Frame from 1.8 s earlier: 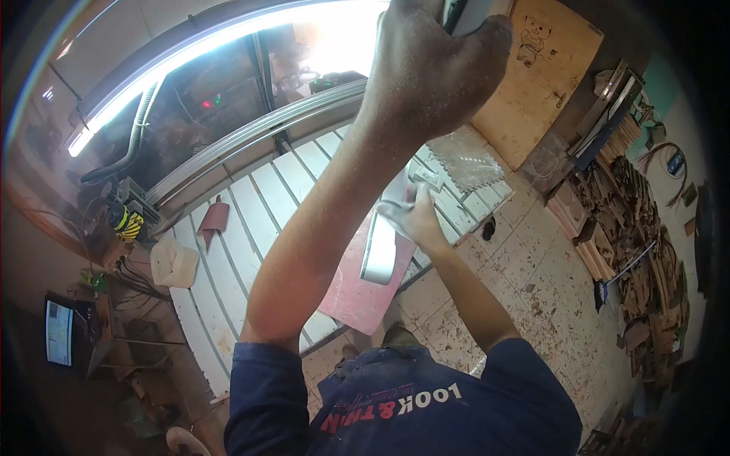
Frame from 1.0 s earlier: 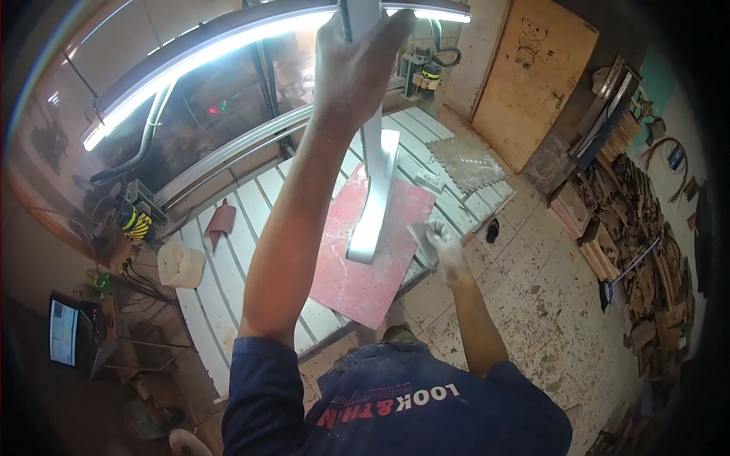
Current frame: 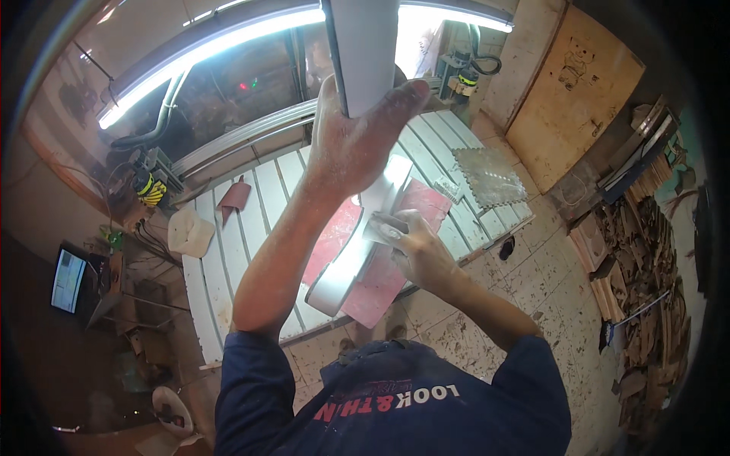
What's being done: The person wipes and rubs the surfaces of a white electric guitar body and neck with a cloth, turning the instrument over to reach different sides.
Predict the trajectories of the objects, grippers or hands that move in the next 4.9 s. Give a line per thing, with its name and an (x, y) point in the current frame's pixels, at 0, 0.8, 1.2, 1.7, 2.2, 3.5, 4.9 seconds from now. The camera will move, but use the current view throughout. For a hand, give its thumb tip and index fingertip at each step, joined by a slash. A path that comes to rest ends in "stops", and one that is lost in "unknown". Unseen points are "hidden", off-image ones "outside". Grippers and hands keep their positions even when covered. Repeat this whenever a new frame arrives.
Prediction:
white electric guitar: (367, 222) (329, 259) (336, 256) (336, 261) (341, 263) (330, 244) (334, 237)
small grey-white sanding cloth: (386, 229) (358, 255) (347, 274) (356, 279) (331, 290) (319, 278) (341, 255)
left hand: (415, 84)/(403, 116) (358, 122)/(355, 145) (356, 110)/(359, 121) (378, 113)/(374, 126) (425, 115)/(424, 121) (385, 92)/(394, 88) (388, 98)/(380, 97)
right hand: (395, 249)/(378, 222) (361, 282)/(344, 253) (362, 283)/(337, 256) (370, 302)/(346, 270) (357, 322)/(329, 298) (348, 313)/(321, 288) (354, 270)/(331, 244)

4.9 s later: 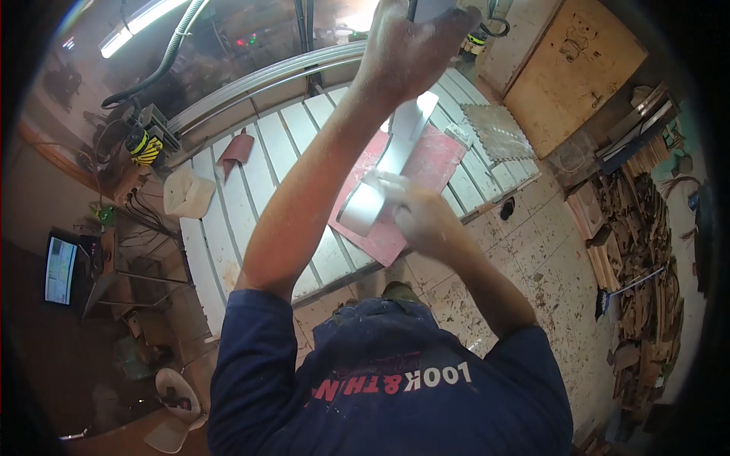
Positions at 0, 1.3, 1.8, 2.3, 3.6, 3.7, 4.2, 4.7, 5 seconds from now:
white electric guitar: (396, 148) (394, 154) (421, 132) (479, 71) (415, 116) (412, 115) (399, 120) stops
small grey-white sanding cloth: (382, 184) (427, 130) (414, 122) (428, 110) (427, 128) (429, 127) (409, 141) (427, 124) (428, 122)
left hand: (468, 12)/(451, 14) (437, 11)/(423, 24) (406, 9)/(406, 19) (425, 41)/(403, 47) (423, 61)/(382, 59) (412, 47)/(371, 46) (381, 44)/(336, 51) (363, 32)/(317, 40) (379, 40)/(331, 49)
right hand: (397, 199)/(370, 172) (427, 155)/(424, 125) (420, 131)/(407, 107) (438, 126)/(422, 107) (430, 139)/(414, 127) (430, 139)/(416, 126) (426, 143)/(411, 131) (428, 135)/(414, 125) (426, 136)/(414, 126)

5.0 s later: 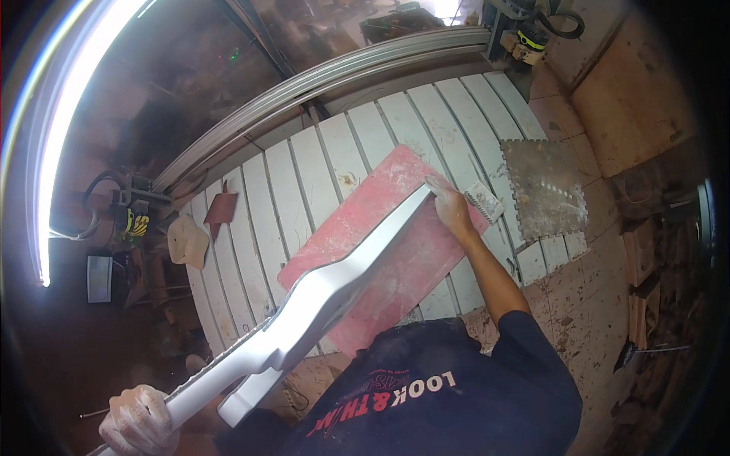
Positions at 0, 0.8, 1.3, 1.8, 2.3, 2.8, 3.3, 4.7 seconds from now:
white electric guitar: (310, 306) (311, 317) (310, 315) (312, 311) (311, 314) (314, 339) (295, 339) (290, 324)
small grey-white sanding cloth: (438, 186) (396, 220) (387, 230) (433, 188) (430, 185) (434, 182) (362, 248) (402, 178)
left hand: outside/(141, 452) outside outside outside/(141, 453) outside/(135, 443) outside/(123, 425) (121, 433)/(118, 410) (139, 451)/(128, 422)
right hand: (431, 208)/(417, 192) (412, 232)/(393, 218) (414, 230)/(393, 214) (430, 204)/(411, 186) (429, 200)/(413, 185) (431, 182)/(424, 172) (375, 256)/(353, 238) (405, 187)/(385, 177)

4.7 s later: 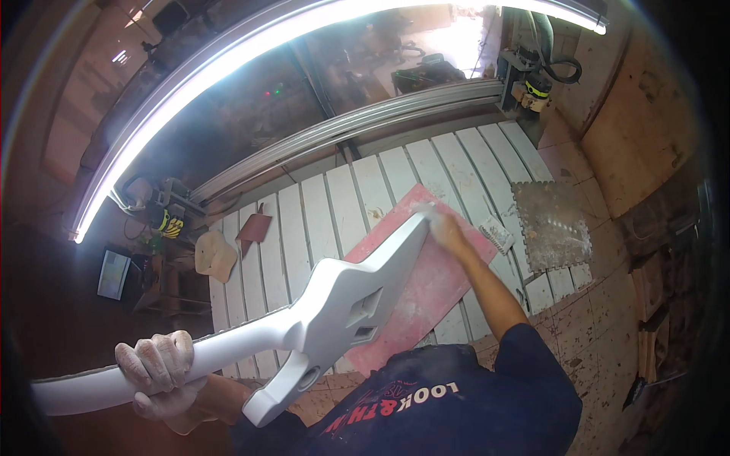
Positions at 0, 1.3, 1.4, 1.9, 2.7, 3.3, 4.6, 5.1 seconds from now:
white electric guitar: (334, 306) (339, 347) (340, 356) (323, 370) (324, 370) (328, 361) (347, 356) (343, 363)
small grey-white sanding cloth: (425, 212) (450, 230) stops
left hand: (147, 407)/(142, 379) (154, 426)/(152, 394) (165, 437)/(162, 403) outside/(182, 443) outside outside outside outside
right hand: (427, 223)/(410, 213) (371, 290)/(360, 254) (366, 304)/(345, 258) (376, 413)/(337, 356) (384, 393)/(361, 353) (363, 373)/(346, 337) (436, 261)/(436, 236) (382, 364)/(358, 325)

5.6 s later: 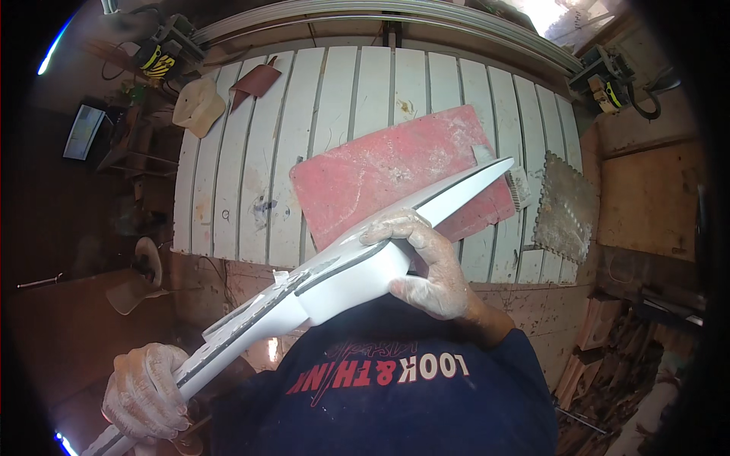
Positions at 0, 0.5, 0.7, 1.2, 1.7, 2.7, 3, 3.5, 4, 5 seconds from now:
white electric guitar: (356, 271) (340, 282) (335, 278) (370, 251) (351, 234) (356, 210) (366, 223) (365, 245) (387, 226) (441, 330)
left hand: outside/(147, 435) outside/(166, 454) (191, 408)/(159, 378) (346, 293)/(280, 242) (268, 280)/(231, 236) (278, 238)/(258, 198) (157, 296)/(158, 229) (142, 317)/(161, 230) unknown
right hand: (387, 284)/(372, 245) (404, 256)/(377, 243) (427, 270)/(385, 232) (459, 233)/(407, 202) (479, 192)/(479, 175) (453, 199)/(457, 171) (447, 194)/(453, 170) (392, 201)/(415, 165) (487, 154)/(441, 111) unknown

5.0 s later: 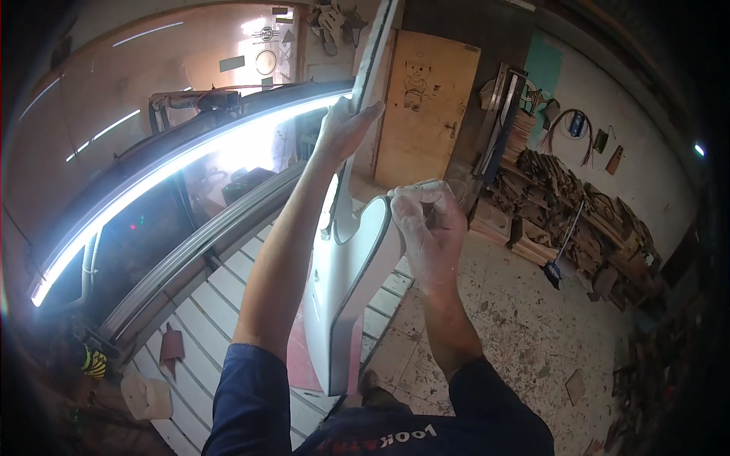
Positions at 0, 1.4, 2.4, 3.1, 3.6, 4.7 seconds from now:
white electric guitar: (348, 262) (318, 259) (305, 246) (321, 222) (316, 202) (282, 229)
left hand: (378, 106)/(360, 109) (314, 239)/(313, 225) (355, 206)/(315, 164) (280, 327)/(249, 310) (272, 315)/(255, 300) (305, 223)/(258, 205)
right hand: (380, 215)/(398, 191) (388, 112)/(390, 118) (346, 110)/(363, 110) (362, 121)/(374, 120) (296, 208)/(350, 144) (295, 105)/(303, 99)

